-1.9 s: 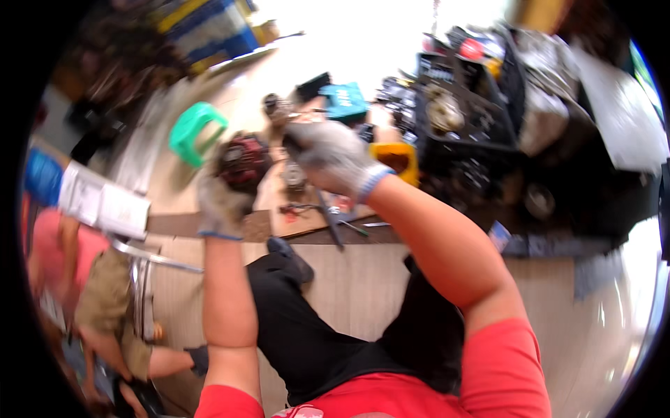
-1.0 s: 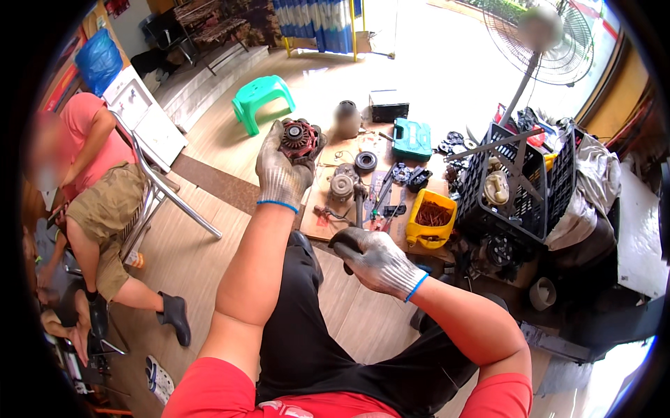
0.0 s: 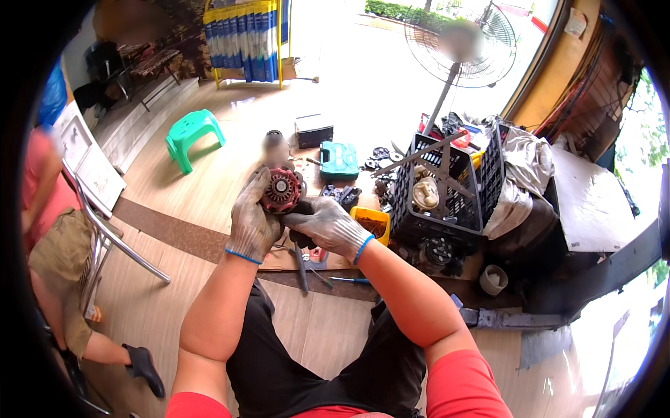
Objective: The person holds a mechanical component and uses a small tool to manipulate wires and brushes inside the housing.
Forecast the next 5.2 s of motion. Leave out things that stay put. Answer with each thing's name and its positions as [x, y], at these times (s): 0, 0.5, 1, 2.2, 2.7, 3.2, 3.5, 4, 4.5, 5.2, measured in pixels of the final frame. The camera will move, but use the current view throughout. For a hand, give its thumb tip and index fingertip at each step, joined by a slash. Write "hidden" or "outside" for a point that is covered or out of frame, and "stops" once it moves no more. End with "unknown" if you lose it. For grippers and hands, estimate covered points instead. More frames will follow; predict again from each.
motor armature with red copper windings: [281, 189] [284, 189] [276, 189] [223, 171] [230, 176] [214, 191] [213, 189] [267, 190] [266, 190] [237, 178]
thin copper wire strand: hidden hidden hidden hidden hidden [314, 273] [310, 258] [301, 230] [293, 200] hidden
left hand: [259, 170]/[276, 162] [264, 167]/[278, 162] [258, 167]/[274, 165] [213, 155]/[235, 149] [210, 154]/[233, 152] [195, 172]/[219, 172] [196, 170]/[222, 166] [250, 164]/[275, 166] [249, 165]/[265, 167] [211, 163]/[233, 163]
right hand: [280, 219]/[280, 218] [288, 209]/[284, 208] [290, 218]/[287, 213] [266, 200]/[266, 200] [294, 224]/[291, 222] [313, 294]/[316, 291] [311, 303]/[307, 277] [281, 225]/[286, 210] [300, 210]/[303, 205] [286, 251]/[287, 246]

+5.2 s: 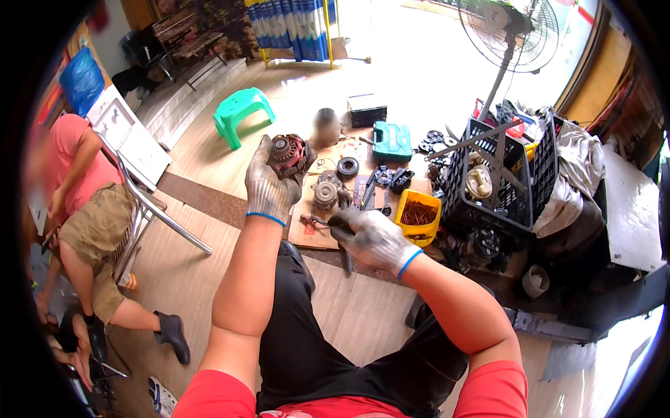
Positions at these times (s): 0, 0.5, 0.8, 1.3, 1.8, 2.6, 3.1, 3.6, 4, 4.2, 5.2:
motor armature with red copper windings: [287, 153] [318, 156] [276, 145] [320, 156] [320, 153] hidden hidden [335, 165] [341, 164] [342, 156] [329, 161]
left hand: [260, 137]/[283, 138] [294, 138]/[310, 135] [251, 133]/[269, 130] [297, 135]/[316, 128] [295, 134]/[311, 133] unknown
right hand: [334, 229]/[336, 225] [343, 218]/[332, 214] [349, 261]/[331, 252] [384, 197]/[367, 178] [339, 186]/[338, 204] outside unknown

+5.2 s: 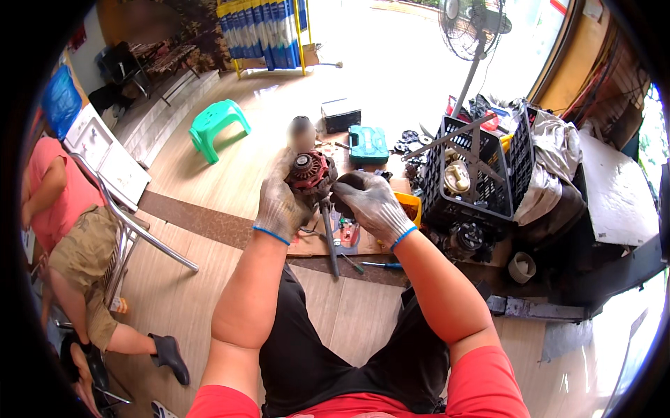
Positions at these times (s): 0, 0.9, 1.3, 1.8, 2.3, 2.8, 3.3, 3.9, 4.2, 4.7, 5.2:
motor armature with red copper windings: [309, 170] [291, 166] [303, 169] [321, 175] [318, 175] [319, 175] [321, 175] [310, 167] [290, 165] [327, 172] [328, 177]
thin copper wire strand: hidden hidden hidden [341, 229] [323, 216] hidden hidden hidden hidden hidden hidden
left hand: [286, 151]/[313, 152] [263, 154]/[287, 154] [277, 151]/[303, 154] [299, 155]/[317, 155] [295, 156]/[317, 158] [302, 155]/[313, 154] [300, 157]/[315, 154] [289, 153]/[311, 156] [268, 152]/[288, 152] [306, 153]/[327, 157] [310, 156]/[326, 159]
right hand: [335, 188]/[332, 186] [330, 242]/[336, 238] [350, 220]/[337, 210] [333, 202]/[327, 200] [332, 204]/[328, 205] [337, 197]/[329, 200] [332, 194]/[326, 207] [338, 218]/[330, 217] [391, 306]/[393, 306] outside/[474, 417] [366, 220]/[356, 208]

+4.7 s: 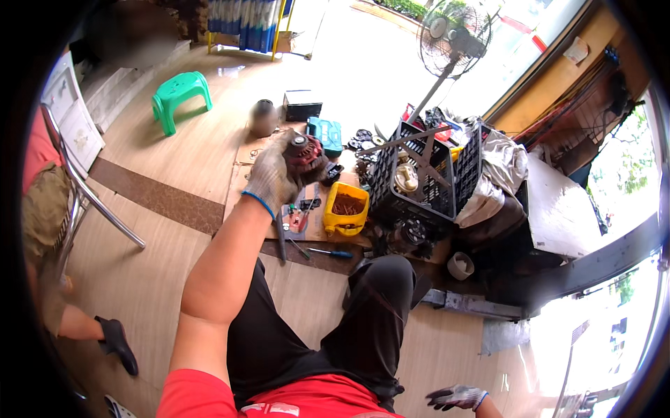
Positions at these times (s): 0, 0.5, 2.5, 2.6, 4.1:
left hand: [288, 130]/[306, 137] [291, 134]/[304, 139] [281, 120]/[298, 125] [285, 117]/[303, 123] [301, 132]/[307, 129]
right hand: [436, 401]/[429, 399] [336, 199]/[326, 188] [420, 366]/[421, 362] [427, 373]/[428, 370] [320, 172]/[313, 173]

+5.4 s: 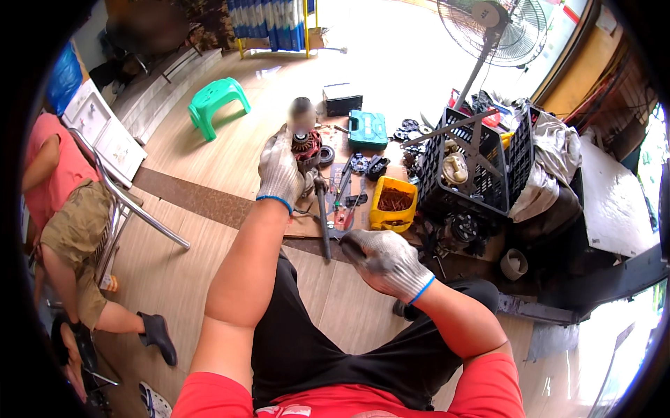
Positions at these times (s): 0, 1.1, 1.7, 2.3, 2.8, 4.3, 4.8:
motor armature with red copper windings: [304, 143] [305, 145] [332, 147] [344, 161] [328, 163] [307, 155] [341, 171]
thin copper wire strand: hidden hidden [437, 291] [398, 285] [335, 274] [432, 304] [431, 308]
left hand: [281, 127]/[291, 128] [284, 129]/[299, 130] [314, 129]/[327, 130] [327, 142]/[336, 139] [313, 138]/[326, 142] [289, 134]/[309, 140] [330, 146]/[335, 148]
right hand: [346, 254]/[350, 242] [340, 223]/[333, 226] [486, 399]/[486, 397] [508, 297]/[506, 291] [330, 195]/[323, 198] [371, 208]/[362, 200] [344, 196]/[334, 194]

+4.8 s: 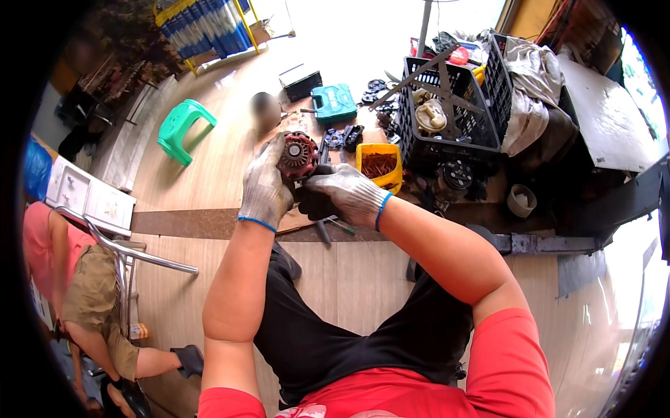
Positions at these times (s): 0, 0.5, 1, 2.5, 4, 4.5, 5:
motor armature with red copper windings: [297, 156] [263, 146] [273, 142] [286, 155] [238, 149] [259, 146] [289, 150]
left hand: [277, 136]/[284, 135] [236, 133]/[257, 131] [252, 132]/[271, 127] [266, 138]/[274, 135] [220, 141]/[233, 137] [230, 137]/[246, 132] [265, 136]/[272, 131]
right hand: [304, 181]/[296, 181] [371, 240]/[363, 234] [540, 364]/[542, 362] [316, 157]/[318, 153] [331, 261]/[335, 247] [334, 180]/[320, 166] [298, 177]/[295, 187]

